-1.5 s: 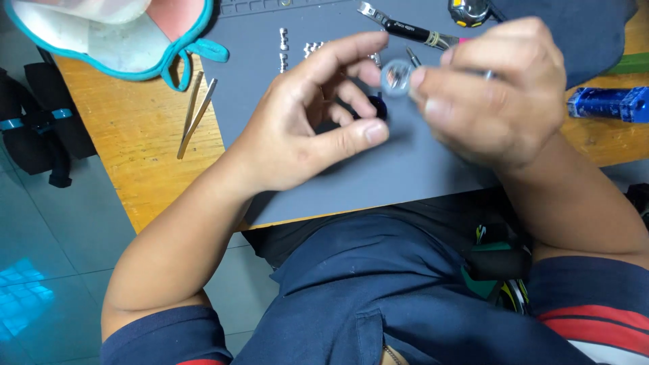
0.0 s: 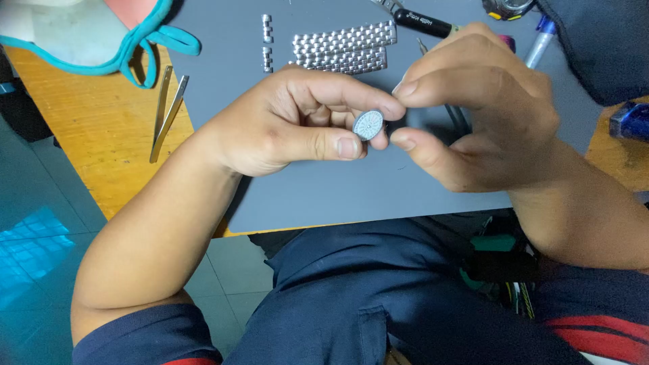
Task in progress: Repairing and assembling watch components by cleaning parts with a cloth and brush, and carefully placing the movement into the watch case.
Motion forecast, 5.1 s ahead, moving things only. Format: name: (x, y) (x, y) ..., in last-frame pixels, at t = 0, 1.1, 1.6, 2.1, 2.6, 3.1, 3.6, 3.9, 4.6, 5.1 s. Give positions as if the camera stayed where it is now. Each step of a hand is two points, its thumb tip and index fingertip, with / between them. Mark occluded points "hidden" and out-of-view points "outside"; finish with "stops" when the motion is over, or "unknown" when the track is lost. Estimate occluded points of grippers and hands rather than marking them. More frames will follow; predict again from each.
small round watch movement with silver dial: (368, 125) (366, 124) (349, 149) (349, 121) hidden hidden hidden hidden (347, 108) (351, 109)
dark blue cleaning cloth: (603, 46) (613, 15) (554, 51) (463, 104) (350, 91) (362, 93) (362, 92) (370, 99) (377, 83) (386, 71)
left hand: (353, 154)/(391, 112) (353, 152)/(390, 113) (336, 173)/(374, 139) (355, 120)/(343, 94) (345, 130)/(360, 79) (348, 121)/(353, 85) (352, 113)/(343, 94) (354, 125)/(356, 79) (358, 116)/(345, 87) (367, 119)/(343, 102)
right hand: (391, 123)/(413, 97) outside/(581, 21) (610, 14)/(608, 28) (492, 101)/(473, 35) (372, 119)/(385, 61) (380, 111)/(396, 63) (377, 113)/(400, 79) (376, 111)/(390, 82) (391, 94)/(379, 51) (404, 75)/(434, 92)

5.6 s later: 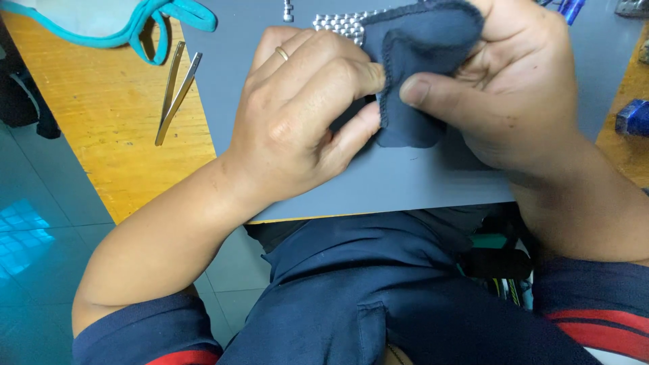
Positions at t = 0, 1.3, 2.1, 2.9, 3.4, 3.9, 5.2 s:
small round watch movement with silver dial: hidden hidden (419, 145) (432, 115) (377, 86) (400, 107) (404, 127)
dark blue cleaning cloth: (416, 66) (411, 76) (459, 118) (465, 91) (413, 68) (406, 57) (377, 84)
left hand: (389, 101)/(378, 90) (333, 82)/(358, 13) (370, 140)/(379, 139) (401, 172)/(396, 163) (376, 111)/(373, 98) (382, 117)/(380, 114) (389, 135)/(374, 127)
right hand: (409, 91)/(411, 37) (422, 96)/(426, 58) (455, 154)/(472, 123) (445, 102)/(488, 103) (420, 137)/(422, 114) (442, 121)/(450, 99) (411, 133)/(426, 125)

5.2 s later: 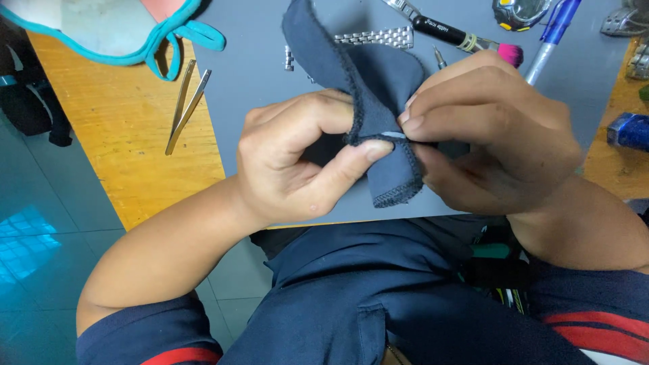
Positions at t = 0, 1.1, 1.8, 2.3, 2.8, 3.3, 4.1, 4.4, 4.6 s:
small round watch movement with silver dial: (394, 135) (383, 129) (439, 64) (431, 87) (424, 91) (415, 87) (403, 82) (408, 83) (409, 82)
dark blue cleaning cloth: (370, 96) (368, 70) (235, 118) stops
pink-bristled brush with black handle: (464, 41) (464, 41) (464, 41) (464, 41) (464, 41) (464, 41) (571, 30) (558, 35) (503, 69)
left hand: (381, 143)/(366, 135) (363, 144)/(362, 143) (181, 211)/(141, 162) (450, 116)/(414, 58) (460, 109)/(470, 105) (431, 86)/(444, 96) (422, 74)/(436, 23) (423, 76)/(446, 31) (426, 78)/(446, 34)
right hand: (402, 141)/(415, 133) (401, 129)/(407, 127) (447, 60)/(439, 35) (450, 80)/(468, 8) (435, 103)/(466, 20) (514, 15)/(524, 9) (521, 46)/(575, 4) (507, 49)/(564, 9) (473, 71)/(522, 32)

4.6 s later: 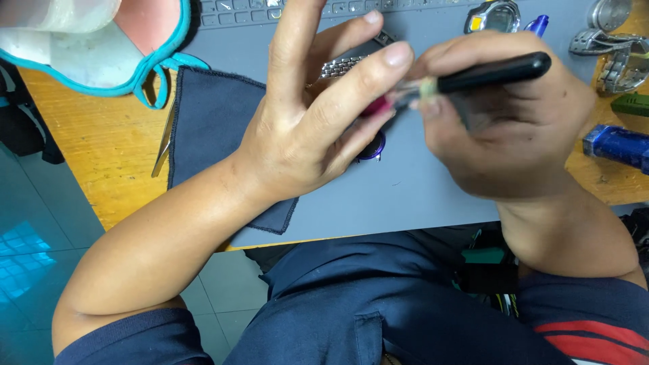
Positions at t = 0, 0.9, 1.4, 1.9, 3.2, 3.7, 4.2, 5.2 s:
pink-bristled brush with black handle: (454, 83) (489, 54) (517, 43) (468, 14) (477, 32) (463, 63) (484, 68) (478, 64)
left hand: (393, 93)/(400, 54) (400, 91)/(378, 43) (401, 96)/(386, 42) (401, 98)/(383, 44) (400, 92)/(397, 47) (398, 99)/(380, 31) (397, 98)/(406, 51) (404, 96)/(400, 29)
right hand: (427, 85)/(460, 51) (459, 61)/(499, 29) (503, 50)/(517, 18) (463, 23)/outside (457, 34)/outside (440, 67)/outside (443, 81)/outside (451, 61)/outside

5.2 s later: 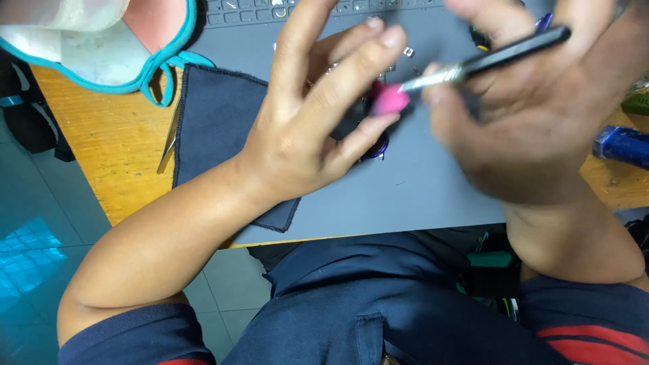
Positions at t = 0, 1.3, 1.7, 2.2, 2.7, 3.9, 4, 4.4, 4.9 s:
small round watch movement with silver dial: hidden (373, 83) (376, 90) (371, 97) (356, 88) (358, 106) (355, 106) (361, 108) (356, 103)
pink-bristled brush with black handle: (469, 68) (453, 125) (525, 75) (517, 55) (477, 71) (496, 89) (480, 86) (503, 80) (458, 70)
left hand: (399, 99)/(388, 35) (345, 83)/(359, 21) (365, 100)/(355, 12) (356, 98)/(352, 10) (342, 90)/(367, 20) (334, 109)/(359, 65) (338, 113)/(360, 42) (345, 114)/(352, 23) (412, 139)/(375, 9)
right hand: (443, 65)/outside (425, 105)/(542, 98) (466, 82)/outside (467, 56)/outside (432, 84)/(496, 21) (446, 102)/(542, 12) (438, 89)/(518, 11) (459, 76)/(506, 16) (417, 68)/(455, 26)

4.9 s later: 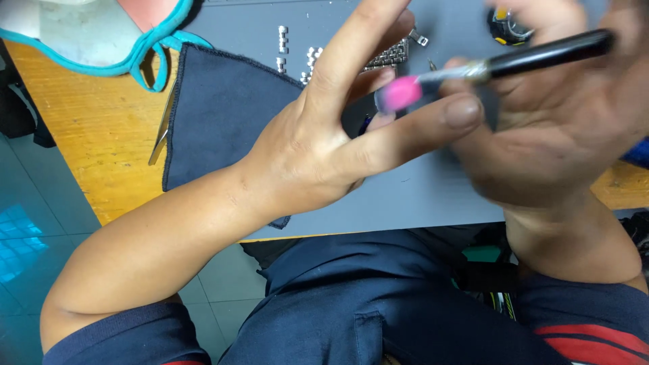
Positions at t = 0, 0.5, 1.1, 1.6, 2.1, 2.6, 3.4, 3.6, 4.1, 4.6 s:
small round watch movement with silver dial: (382, 100) (368, 86) (388, 130) (431, 127) (467, 108) (443, 91) (450, 100) (431, 106) (438, 94) (424, 97)
pink-bristled brush with black handle: (497, 67) (529, 12) (491, 32) stops
purple watch case with black face: (369, 127) (369, 127) (369, 127) (369, 127) (369, 127) (396, 148) (424, 89) (420, 98) (424, 96) (418, 95)
left hand: (443, 143)/outside (367, 108)/outside (369, 138)/outside (368, 134)/(406, 7) (376, 171)/(385, 100) (374, 161)/(377, 123) (405, 124)/(408, 47) (412, 130)/(417, 53) (415, 138)/(414, 54) (418, 137)/(406, 54)
right hand: (447, 62)/(497, 18) (558, 19)/(580, 11) (419, 146)/(432, 66) (432, 161)/(466, 66) (468, 141)/(509, 23) (426, 96)/(491, 57) (433, 120)/(501, 75) (414, 121)/(443, 121) (441, 99)/(462, 91) (429, 93)/(437, 106)

